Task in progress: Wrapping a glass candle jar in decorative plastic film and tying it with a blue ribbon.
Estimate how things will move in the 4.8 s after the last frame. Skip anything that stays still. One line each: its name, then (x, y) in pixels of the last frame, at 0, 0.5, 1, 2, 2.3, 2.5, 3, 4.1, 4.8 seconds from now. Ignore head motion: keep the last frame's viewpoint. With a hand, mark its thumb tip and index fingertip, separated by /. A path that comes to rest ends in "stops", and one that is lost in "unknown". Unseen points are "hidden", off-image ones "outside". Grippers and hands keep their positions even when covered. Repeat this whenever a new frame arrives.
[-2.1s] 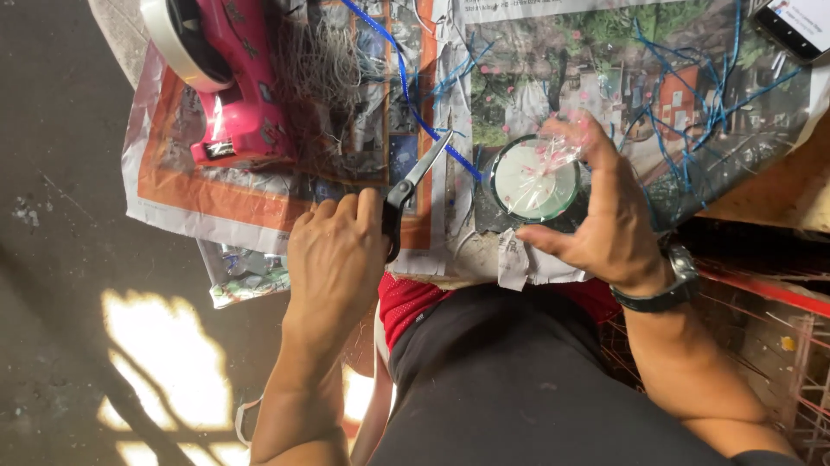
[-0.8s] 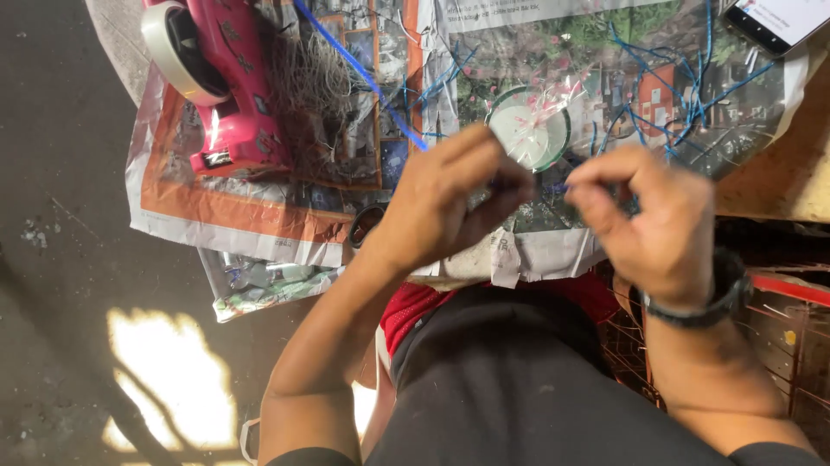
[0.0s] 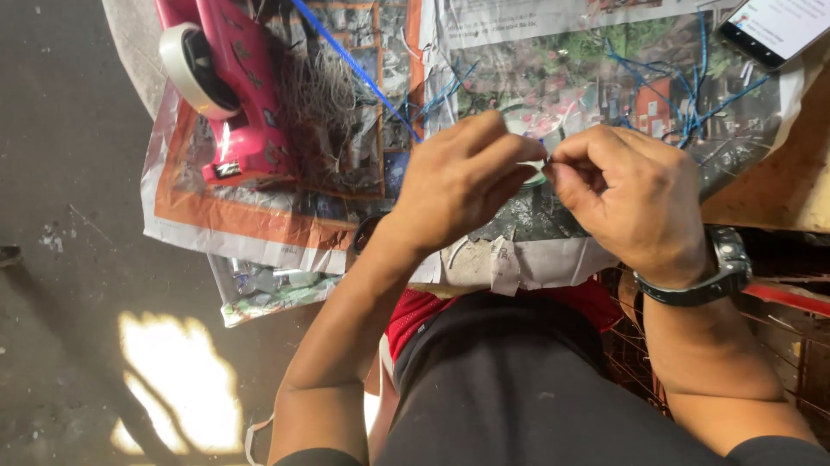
long blue ribbon: (389, 106) (386, 96) (393, 97) (392, 120) (397, 119) (399, 121) (386, 137) (394, 160) (439, 165)
left hand: (534, 159)/(527, 153) (529, 155)/(519, 152) (526, 141)/(517, 145) (523, 158)/(517, 162) (526, 157)/(522, 163) (526, 155)/(524, 162) (509, 171)/(501, 167) (517, 189)/(482, 197) (555, 228)/(532, 235)
right hand: (554, 157)/(563, 161) (558, 178)/(538, 107) (540, 157)/(541, 140) (564, 141)/(551, 140) (551, 159)/(552, 143) (550, 157)/(559, 145) (548, 157)/(557, 157) (541, 147)/(524, 127) (540, 124)/(524, 135)

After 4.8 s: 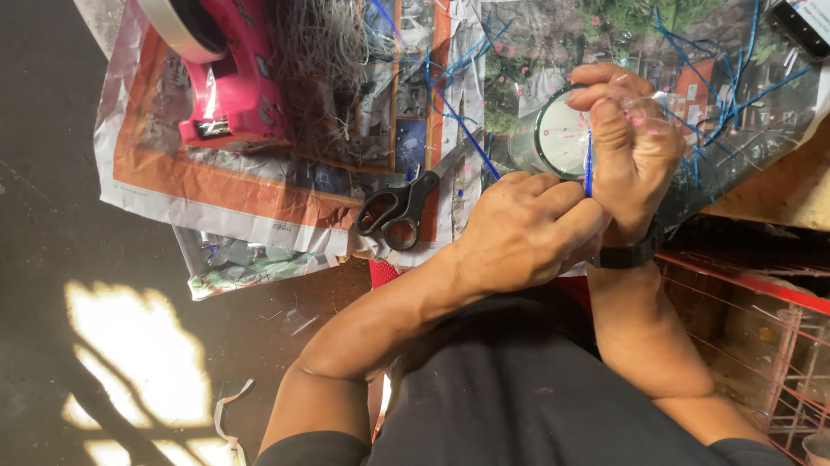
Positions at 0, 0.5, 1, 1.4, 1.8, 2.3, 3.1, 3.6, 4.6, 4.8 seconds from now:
black-handled scissors: (412, 198) (440, 165) (429, 191) (486, 291) (537, 240) (574, 217) (523, 169) (540, 108) (588, 100) (421, 90)
long blue ribbon: (469, 136) (425, 164) (433, 126) (437, 123) (451, 111) (457, 103) (540, 91) stops
left hand: (601, 217)/(573, 222) (453, 202)/(447, 186) (391, 221)/(405, 182) (442, 340)/(480, 292) (507, 314)/(528, 254) (555, 276)/(558, 222) (459, 217)/(515, 150) (490, 114)/(516, 64) (545, 112)/(546, 83) (382, 153)/(386, 107)
right hand: (607, 97)/(571, 107) (631, 143)/(615, 64) (623, 170)/(663, 89) (592, 170)/(595, 159) (610, 176)/(609, 174) (630, 194)/(628, 176) (666, 107)/(650, 76) (631, 76)/(634, 69) (684, 52)/(686, 64) (767, 155)/(753, 106)

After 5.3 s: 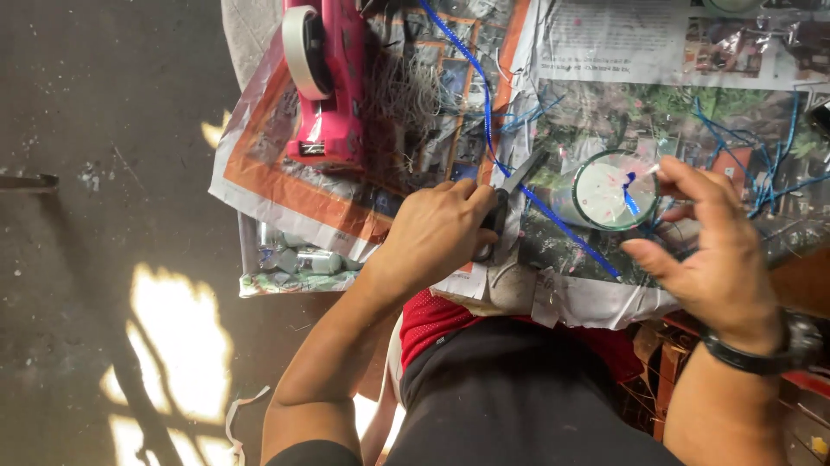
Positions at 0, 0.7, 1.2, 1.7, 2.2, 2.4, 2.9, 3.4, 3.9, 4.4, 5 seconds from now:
black-handled scissors: (502, 197) (488, 210) stops
glass candle jar in plastic film: (610, 192) (497, 285) (320, 218) (268, 198) (282, 190) (282, 193) hidden hidden hidden hidden hidden
glass candle jar in plastic film: hidden hidden hidden hidden hidden hidden hidden hidden (634, 161) (607, 209) (613, 224)
left hand: (494, 241)/(477, 209) (524, 354)/(471, 228) (210, 257)/(188, 261) (281, 188)/(259, 196) (296, 197)/(271, 200) (296, 214)/(276, 216) (336, 256)/(333, 251) (342, 274)/(339, 266) (360, 180)/(359, 180) (417, 161)/(403, 161) (437, 110)/(431, 122)
right hand: (632, 250)/(665, 167) (500, 354)/(525, 265) (436, 328)/(436, 276) (470, 300)/(477, 272) (475, 297)/(478, 274) (454, 293)/(454, 275) (595, 166)/(597, 147) outside (660, 198)/(693, 172) (630, 253)/(654, 225) (696, 205)/(696, 170)

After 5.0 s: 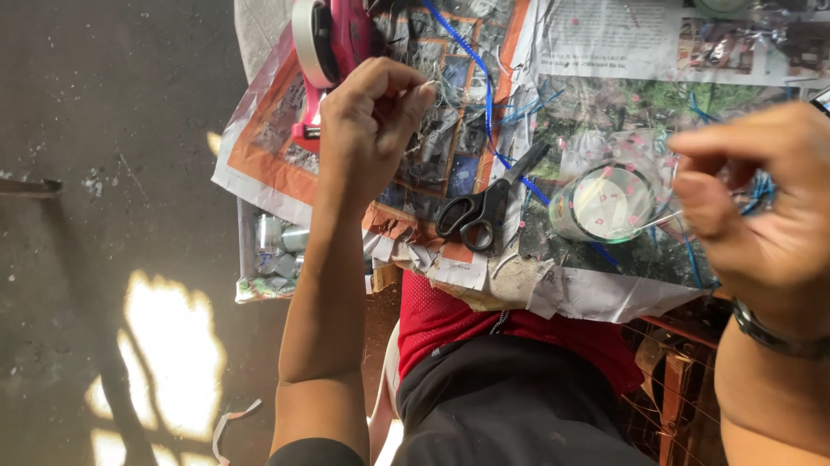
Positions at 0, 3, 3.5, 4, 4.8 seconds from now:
left hand: (428, 91)/(423, 104) (499, 166)/(508, 163) (557, 151)/(576, 138) (539, 186)/(568, 155) (549, 194)/(554, 138)
right hand: (684, 178)/(683, 147) (676, 220)/(667, 207) (604, 252)/(663, 164) (599, 246)/(647, 163) (618, 250)/(661, 144)

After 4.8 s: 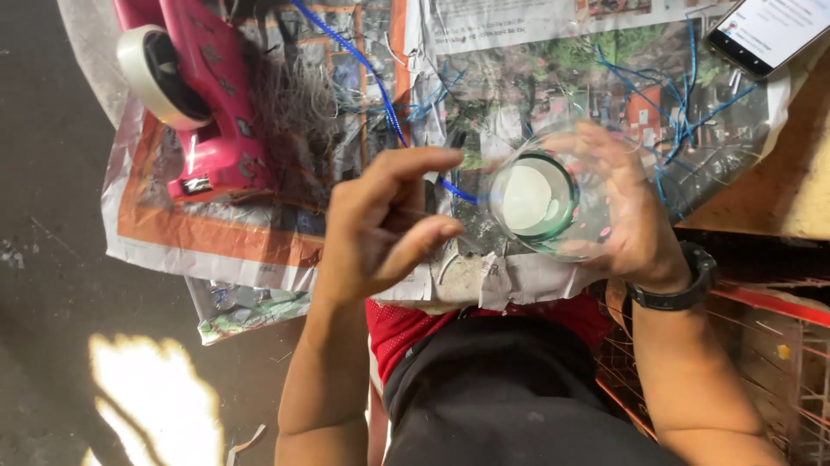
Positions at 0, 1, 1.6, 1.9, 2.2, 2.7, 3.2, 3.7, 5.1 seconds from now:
glass candle jar in plastic film: (534, 197) (530, 204) (528, 203) (524, 206) (524, 208) (523, 207) (523, 209) (519, 213) (514, 214)
left hand: (464, 229)/(456, 164) (527, 204)/(524, 169) (507, 202)/(505, 201) (514, 204)/(507, 204) (519, 205)/(501, 205) (514, 209)/(498, 201) (505, 228)/(505, 203) (505, 225)/(510, 203) (449, 196)/(466, 183)
right hand: (556, 254)/(577, 131) (541, 191)/(548, 187) (573, 196)/(555, 167) (554, 188)/(541, 160) (547, 218)/(533, 165) (539, 194)/(530, 181) (537, 213)/(530, 184) (538, 217)/(529, 184) (530, 201)/(523, 194)

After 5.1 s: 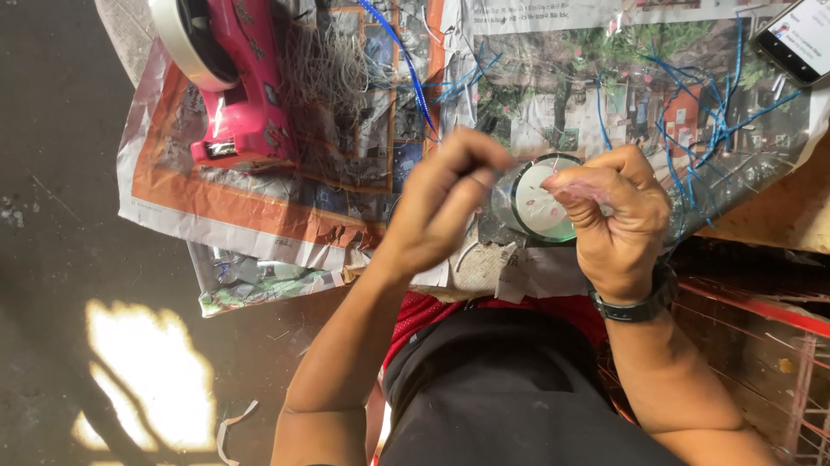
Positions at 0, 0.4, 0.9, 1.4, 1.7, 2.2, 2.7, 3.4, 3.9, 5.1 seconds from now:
glass candle jar in plastic film: (545, 198) (543, 211) (549, 205) (552, 213) (542, 209) (550, 208) (560, 193) (522, 151) (589, 289) (575, 167)
left hand: (483, 172)/(502, 161) (493, 139)/(515, 103) (524, 167)/(533, 140) (545, 181)/(564, 149) (527, 170)/(508, 171) (553, 179)/(536, 169) (524, 166)/(496, 172) (573, 229)/(589, 244) (551, 251)/(545, 245) (571, 156)/(570, 161)
right hand: (563, 186)/(555, 178) (550, 216)/(538, 202) (560, 214)/(550, 186) (558, 205)/(549, 183) (559, 214)/(548, 190) (558, 194)/(558, 174) (582, 186)/(574, 171) (620, 144)/(614, 141) (625, 276)/(617, 266) (583, 144)/(579, 159)

